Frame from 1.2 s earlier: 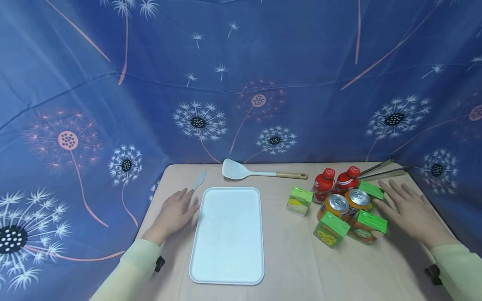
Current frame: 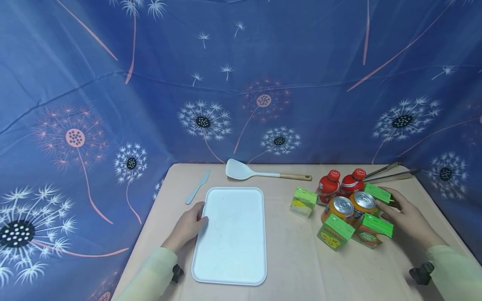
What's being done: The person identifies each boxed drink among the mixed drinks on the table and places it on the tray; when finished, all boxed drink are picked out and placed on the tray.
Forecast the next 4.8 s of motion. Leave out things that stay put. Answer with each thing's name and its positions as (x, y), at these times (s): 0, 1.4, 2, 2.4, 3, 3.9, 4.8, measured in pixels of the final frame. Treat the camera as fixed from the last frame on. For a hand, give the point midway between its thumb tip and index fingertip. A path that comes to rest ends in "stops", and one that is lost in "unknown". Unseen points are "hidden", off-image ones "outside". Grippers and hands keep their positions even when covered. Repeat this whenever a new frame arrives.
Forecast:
green drink carton with yellow flowers: (377, 195) (377, 195) (376, 196) (376, 196) (378, 197) (385, 198) (391, 192)
right hand: (385, 195) (388, 196) (387, 198) (387, 196) (391, 195) (403, 192) (412, 186)

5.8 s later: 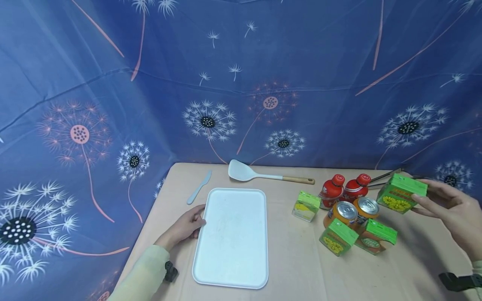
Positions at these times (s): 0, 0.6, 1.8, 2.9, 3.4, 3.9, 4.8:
green drink carton with yellow flowers: (401, 193) (400, 191) (360, 186) (329, 183) (315, 184) (301, 184) (282, 185)
right hand: (426, 188) (424, 186) (381, 180) (345, 176) (330, 176) (314, 177) (293, 179)

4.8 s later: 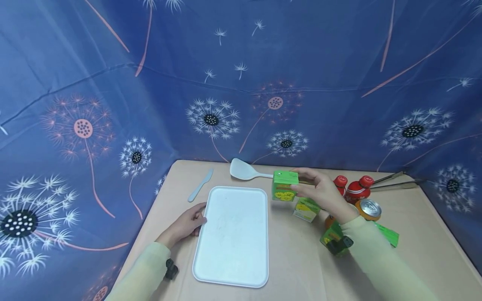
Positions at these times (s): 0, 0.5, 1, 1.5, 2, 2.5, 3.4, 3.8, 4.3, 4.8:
green drink carton with yellow flowers: (285, 186) (275, 187) (265, 189) (253, 190) (240, 191) (229, 193) (223, 193) stops
right hand: (296, 180) (286, 181) (274, 184) (262, 184) (248, 185) (236, 187) (228, 187) (229, 186) (233, 185) (242, 184)

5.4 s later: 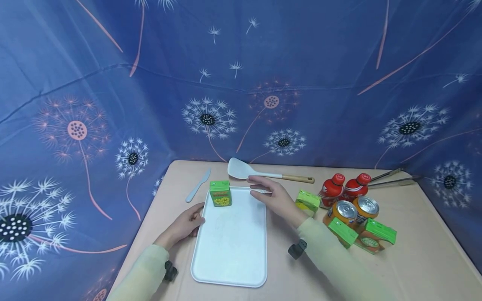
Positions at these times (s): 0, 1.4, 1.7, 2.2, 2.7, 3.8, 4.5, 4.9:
right hand: (254, 185) (319, 193) (335, 197) (360, 203) (379, 209) (397, 232) (391, 235) (392, 233)

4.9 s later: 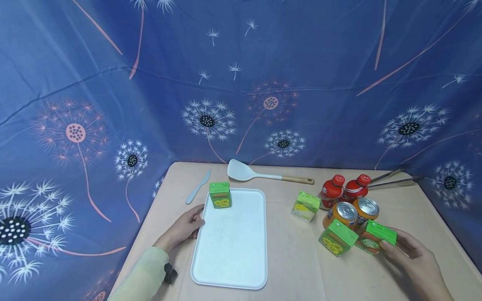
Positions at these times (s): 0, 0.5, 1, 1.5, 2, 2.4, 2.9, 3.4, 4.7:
orange and green drink carton: (376, 237) (376, 238) (375, 238) (376, 239) (380, 237) (383, 234) (385, 230) (383, 224) (362, 215)
right hand: (392, 234) (392, 235) (391, 235) (397, 234) (399, 233) (402, 229) (404, 225) (402, 217) (383, 206)

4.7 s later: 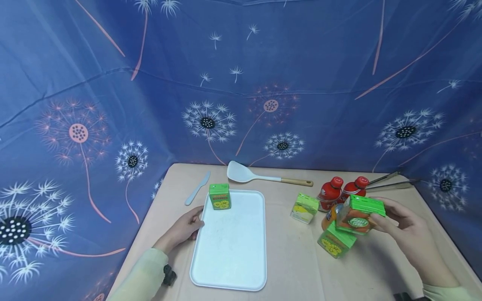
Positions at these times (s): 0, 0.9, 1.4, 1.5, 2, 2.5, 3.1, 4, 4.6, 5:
orange and green drink carton: (361, 215) (348, 212) (342, 210) (341, 210) (333, 208) (319, 206) (304, 206) (283, 206) (271, 208) (262, 211)
right hand: (380, 208) (365, 204) (359, 201) (357, 201) (348, 200) (333, 197) (317, 197) (292, 199) (280, 202) (271, 205)

